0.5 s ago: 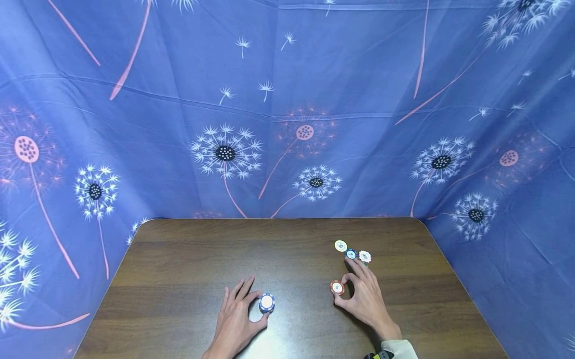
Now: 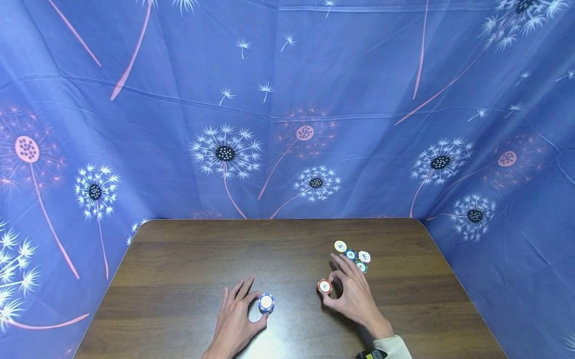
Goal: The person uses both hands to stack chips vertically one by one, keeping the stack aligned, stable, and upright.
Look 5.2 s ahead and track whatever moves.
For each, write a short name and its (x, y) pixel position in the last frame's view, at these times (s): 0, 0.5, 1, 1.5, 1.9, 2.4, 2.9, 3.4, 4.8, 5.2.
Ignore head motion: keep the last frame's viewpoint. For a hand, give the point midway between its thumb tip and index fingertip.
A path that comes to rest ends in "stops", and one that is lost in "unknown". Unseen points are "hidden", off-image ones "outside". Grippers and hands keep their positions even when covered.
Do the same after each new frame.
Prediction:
red poker chip: (324, 286) (296, 295) (276, 298) (269, 300) stops
right hand: (333, 292) (304, 302) (284, 304) (276, 306) (274, 306) (275, 300) (311, 297) (344, 294) (371, 271) (371, 273)

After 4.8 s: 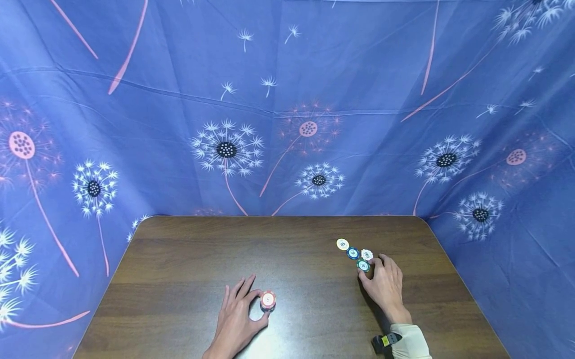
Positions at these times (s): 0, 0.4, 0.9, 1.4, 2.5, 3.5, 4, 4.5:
green poker chip: (363, 265) (363, 266) (361, 271) (360, 277) (350, 292) (294, 301) (279, 299) (269, 298)
right hand: (374, 270) (374, 272) (371, 278) (369, 284) (358, 300) (302, 307) (286, 304) (276, 304)

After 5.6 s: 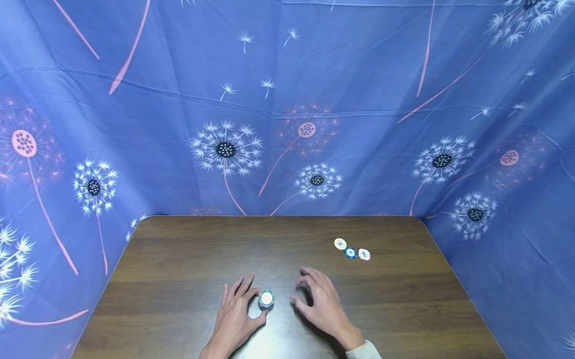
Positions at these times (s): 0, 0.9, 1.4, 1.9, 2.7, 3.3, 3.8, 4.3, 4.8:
white poker chip: (364, 254) (364, 254) (364, 254) (364, 254) (364, 254) (364, 257) (363, 269) (358, 280) (330, 289)
right hand: (300, 295) (331, 305) (350, 301) (368, 273) (374, 259) (373, 263) (374, 275) (368, 287) (339, 296)

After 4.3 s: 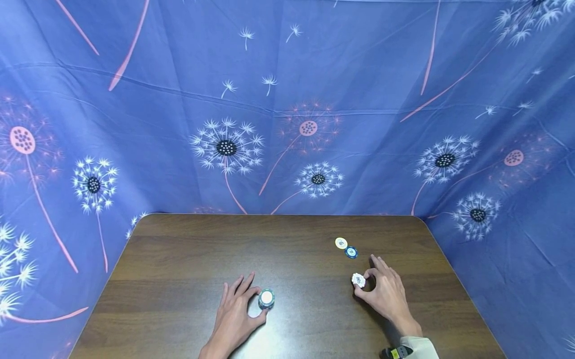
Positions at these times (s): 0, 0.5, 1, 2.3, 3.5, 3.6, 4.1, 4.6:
white poker chip: (358, 280) (330, 289) (294, 296) (267, 296) stops
right hand: (368, 287) (340, 296) (303, 302) (275, 302) (339, 292) (346, 288) (355, 266) (361, 257)

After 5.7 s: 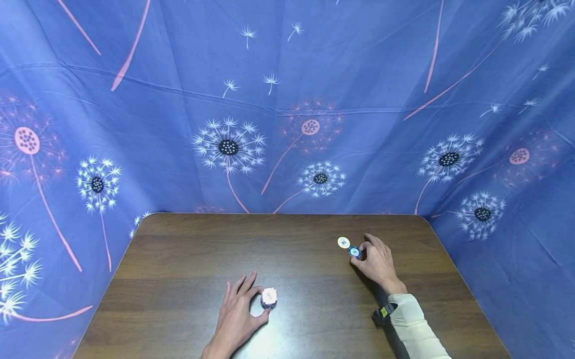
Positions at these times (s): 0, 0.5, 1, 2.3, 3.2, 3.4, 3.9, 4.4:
blue poker chip: (354, 252) (354, 256) (358, 266) (349, 294) (287, 296) (279, 295) (270, 294) (269, 294)
right hand: (365, 258) (365, 262) (369, 272) (358, 303) (295, 303) (287, 301) (278, 301) (276, 300)

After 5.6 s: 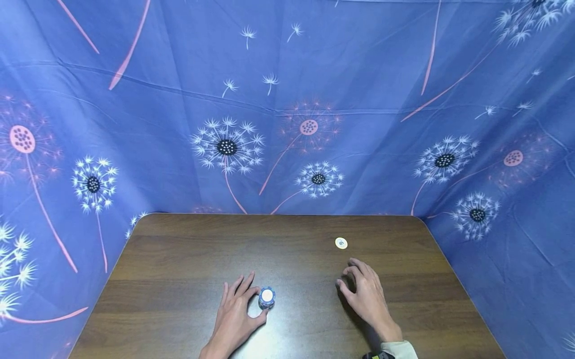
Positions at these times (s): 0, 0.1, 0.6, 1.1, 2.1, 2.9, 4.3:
yellow poker chip: (341, 243) (341, 243) (341, 243) (341, 243) (340, 248) (344, 261) (297, 293)
right hand: (348, 281) (349, 277) (353, 255) (351, 249) (350, 254) (354, 267) (305, 299)

